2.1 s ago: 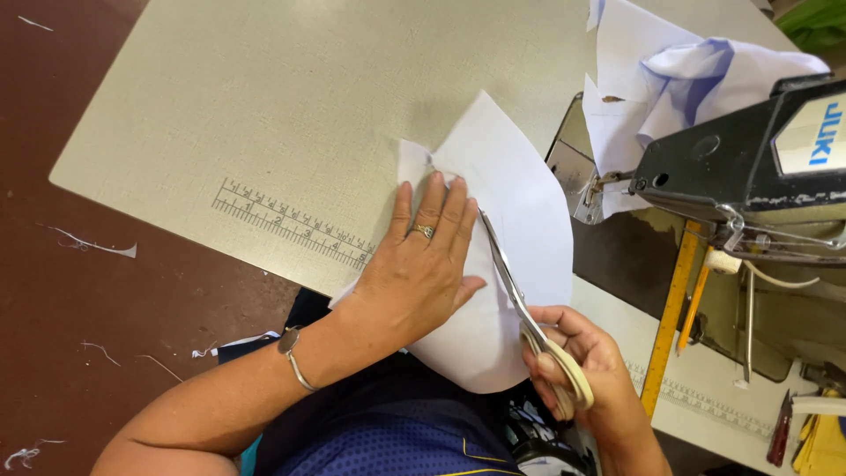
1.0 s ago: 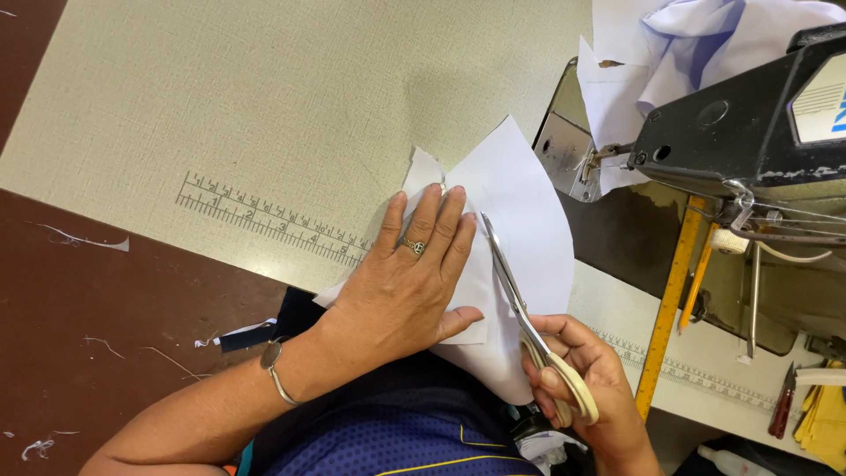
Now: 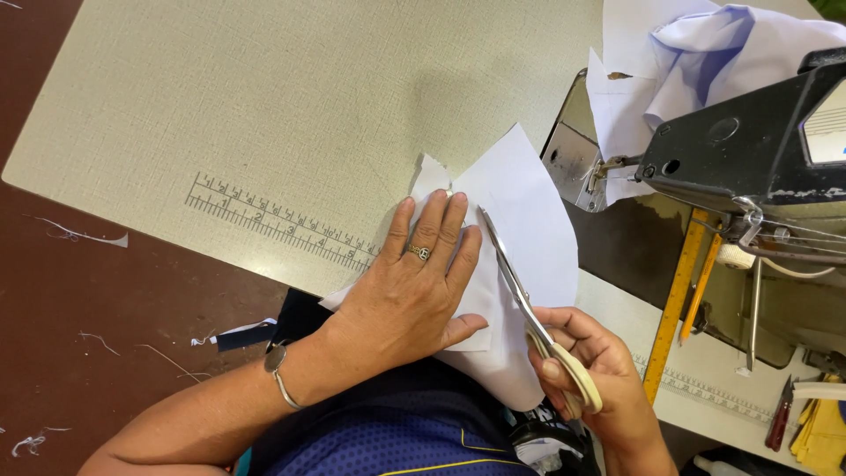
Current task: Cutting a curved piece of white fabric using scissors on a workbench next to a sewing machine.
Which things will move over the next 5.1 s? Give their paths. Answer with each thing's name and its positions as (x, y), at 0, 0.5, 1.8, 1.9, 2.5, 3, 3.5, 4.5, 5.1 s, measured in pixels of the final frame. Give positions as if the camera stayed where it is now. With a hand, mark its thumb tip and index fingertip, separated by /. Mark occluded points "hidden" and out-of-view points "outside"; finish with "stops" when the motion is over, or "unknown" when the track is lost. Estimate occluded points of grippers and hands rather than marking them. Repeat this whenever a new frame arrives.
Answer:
curved white fabric piece: (533, 251) (529, 250) (516, 249) (515, 249) (519, 252) (569, 254) (579, 309) (533, 207) (520, 65)
large cream-handled scissors: (529, 311) (532, 294) (535, 275) (539, 274) (529, 265) (518, 227) (572, 209) (616, 280) (631, 274)
white pattern template piece: (431, 270) (429, 273) (428, 274) (428, 274) (430, 272) (348, 211) hidden hidden hidden
left hand: (483, 324)/(472, 229) (484, 323)/(473, 227) (482, 325)/(471, 231) (480, 326)/(471, 231) (481, 325)/(473, 231) (388, 195)/(342, 115) (508, 389)/(523, 315) (483, 270)/(482, 205) (523, 241)/(554, 253)
right hand: (544, 368)/(529, 319) (551, 349)/(532, 303) (552, 335)/(536, 282) (555, 335)/(540, 282) (543, 327)/(532, 271) (524, 299)/(531, 232) (566, 272)/(580, 213) (616, 335)/(624, 289) (704, 360)/(717, 341)

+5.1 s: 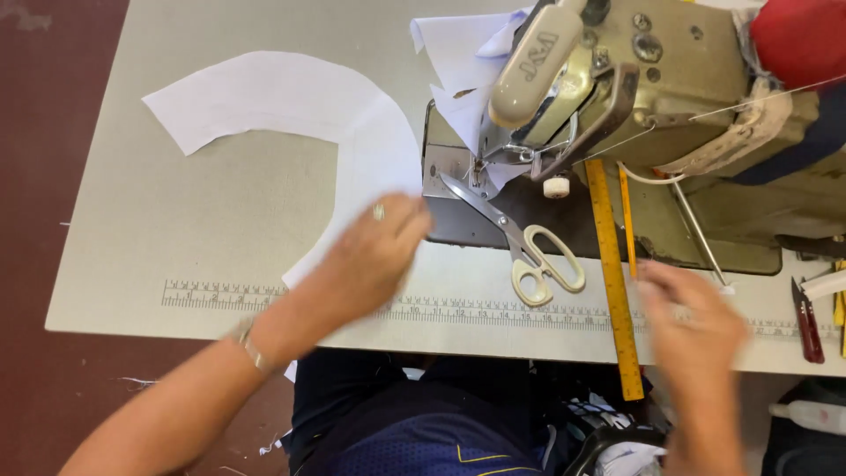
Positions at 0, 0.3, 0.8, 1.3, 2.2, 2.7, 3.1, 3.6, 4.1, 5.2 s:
red-handled thread snips: (806, 321) (801, 299) (797, 299) (564, 337) (456, 330) (469, 334) (451, 333) (453, 332) (451, 331) (459, 331)
left hand: (391, 239)/(416, 238) (425, 293)/(399, 274) (411, 271)/(390, 255) (430, 281)/(400, 255) (420, 286)/(391, 257) (420, 290)/(401, 276) (410, 286)/(378, 256) (421, 297)/(393, 267) (415, 289)/(389, 266) (394, 289)/(367, 273)
right hand: (641, 286)/(645, 264) (758, 310)/(769, 300) (779, 313)/(783, 311) (558, 349)/(556, 321) (440, 312)/(428, 279) (453, 327)/(440, 287) (439, 318)/(424, 283) (443, 317)/(428, 285) (439, 314)/(426, 279) (445, 324)/(432, 286)

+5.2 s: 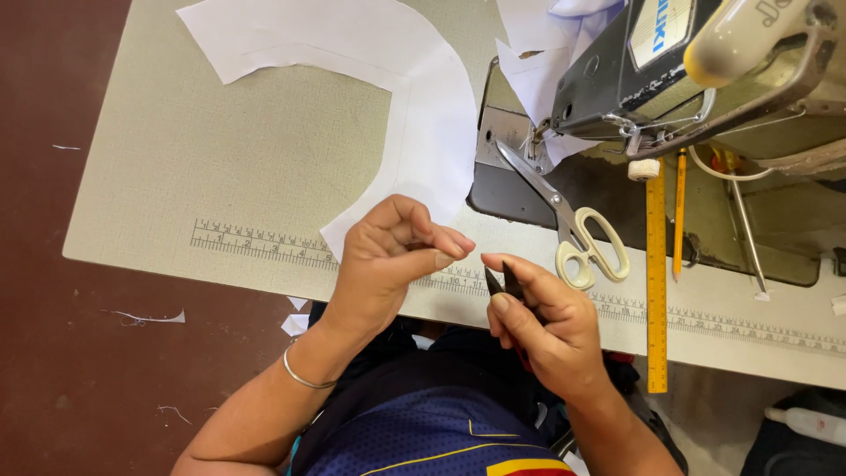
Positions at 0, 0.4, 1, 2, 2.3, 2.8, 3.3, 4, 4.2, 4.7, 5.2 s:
red-handled thread snips: (513, 307) (495, 303) (501, 306) (495, 301) (494, 299) (498, 301) (491, 294) (421, 271) (418, 273) (422, 275) (432, 295)
left hand: (452, 255)/(426, 235) (456, 257)/(429, 237) (462, 267)/(441, 259) (456, 255)/(427, 219) (454, 250)/(428, 217) (447, 256)/(447, 235) (389, 210)/(433, 234) (435, 274)/(437, 280) (434, 277)/(431, 279) (429, 279)/(430, 276) (418, 288)/(438, 290)
right hand: (499, 298)/(487, 256) (483, 294)/(471, 251) (487, 302)/(475, 257) (485, 288)/(469, 250) (486, 287)/(470, 250) (487, 290)/(478, 248) (486, 293)/(486, 272) (467, 352)/(463, 332) (466, 349)/(462, 328) (466, 351)/(461, 333) (483, 358)/(473, 323)

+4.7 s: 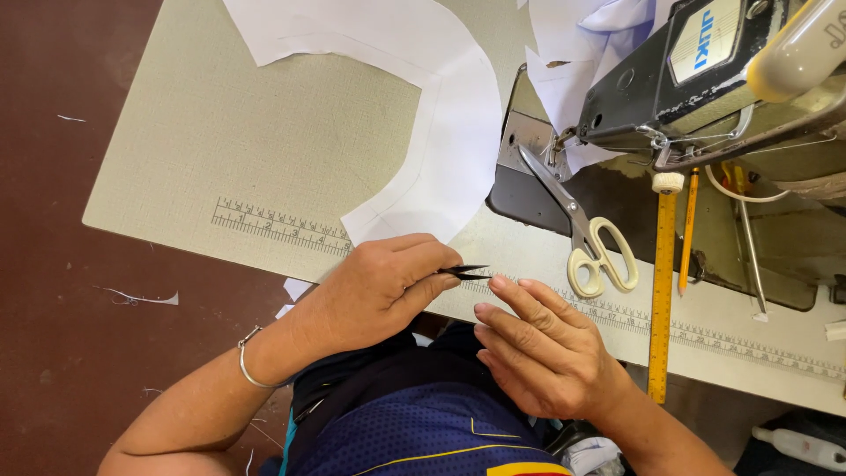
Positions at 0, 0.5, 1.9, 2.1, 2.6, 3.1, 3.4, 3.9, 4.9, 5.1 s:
curved white fabric piece: (440, 62) (440, 62) (440, 62) (440, 62) (440, 62) (439, 61) (417, 55) (312, 82) (317, 90) (319, 90)
large cream-handled scissors: (578, 218) (578, 218) (578, 218) (578, 218) (578, 218) (577, 221) (578, 220) (574, 231) (495, 286) (494, 284)
red-handled thread snips: (452, 272) (459, 293) (528, 333) (578, 328) (687, 287) (672, 265) stops
left hand: (453, 277)/(453, 275) (441, 285)/(461, 289) (525, 334)/(528, 329) (518, 361)/(482, 360) (449, 395)/(506, 381) (452, 164)/(478, 109) (457, 171)/(453, 92) (371, 127)/(341, 70) (428, 218)/(402, 131) (429, 220)/(404, 132)
right hand: (482, 351)/(478, 333) (500, 359)/(493, 324) (514, 347)/(522, 307) (575, 337)/(584, 288) (688, 285)/(712, 230) (591, 288)/(598, 243) (592, 278)/(602, 239) (589, 291)/(589, 240) (501, 335)/(502, 295) (498, 334)/(500, 294)

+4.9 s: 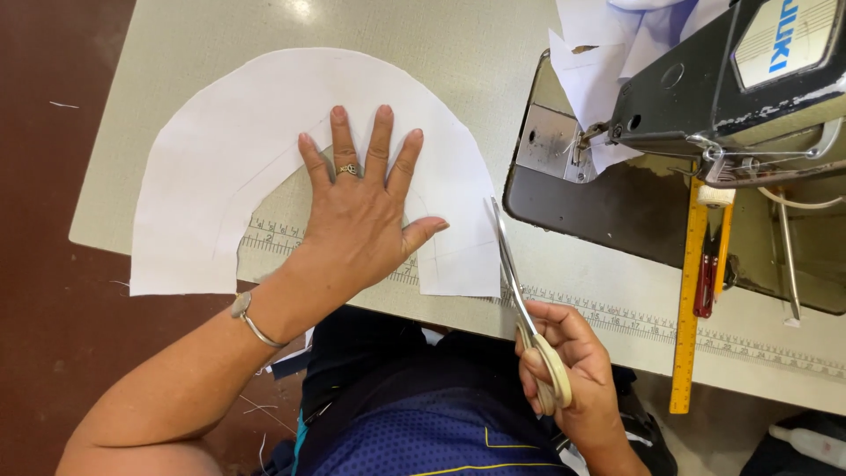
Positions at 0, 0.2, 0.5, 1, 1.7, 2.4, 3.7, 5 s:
curved white fabric piece: (321, 87) (324, 87) (321, 89) (312, 101) (316, 100) (332, 99) (337, 97) (337, 103)
large cream-handled scissors: (521, 304) (519, 303) (522, 309) (522, 340) (528, 349) (525, 340) (516, 318) (520, 302)
left hand: (445, 224)/(417, 130) (445, 227)/(419, 131) (449, 233)/(415, 130) (451, 231)/(412, 132) (460, 238)/(412, 128) (460, 242)/(441, 140) (462, 242)/(441, 143) (466, 253)/(423, 140)
right hand: (525, 354)/(524, 308) (522, 353)/(523, 307) (531, 361)/(526, 314) (536, 402)/(529, 346) (533, 411)/(533, 359) (529, 403)/(528, 350) (518, 383)/(521, 329) (516, 366)/(520, 317)

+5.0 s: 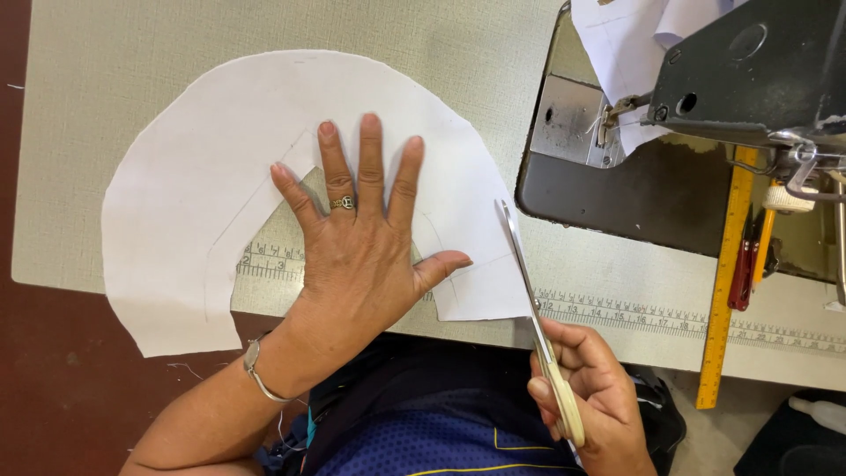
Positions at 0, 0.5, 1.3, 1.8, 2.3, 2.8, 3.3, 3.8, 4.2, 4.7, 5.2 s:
curved white fabric piece: (307, 100) (307, 101) (315, 104) (315, 106) (312, 110) (319, 105) (319, 108) (320, 106) (323, 107) (329, 109) (335, 107)
left hand: (473, 263)/(417, 137) (472, 261)/(405, 135) (475, 277)/(440, 153) (472, 279)/(439, 154) (309, 175)/(125, 85) (474, 258)/(422, 156) (475, 262)/(422, 158) (477, 266)/(427, 158) (476, 273)/(430, 163) (472, 287)/(436, 174) (472, 291)/(439, 178)

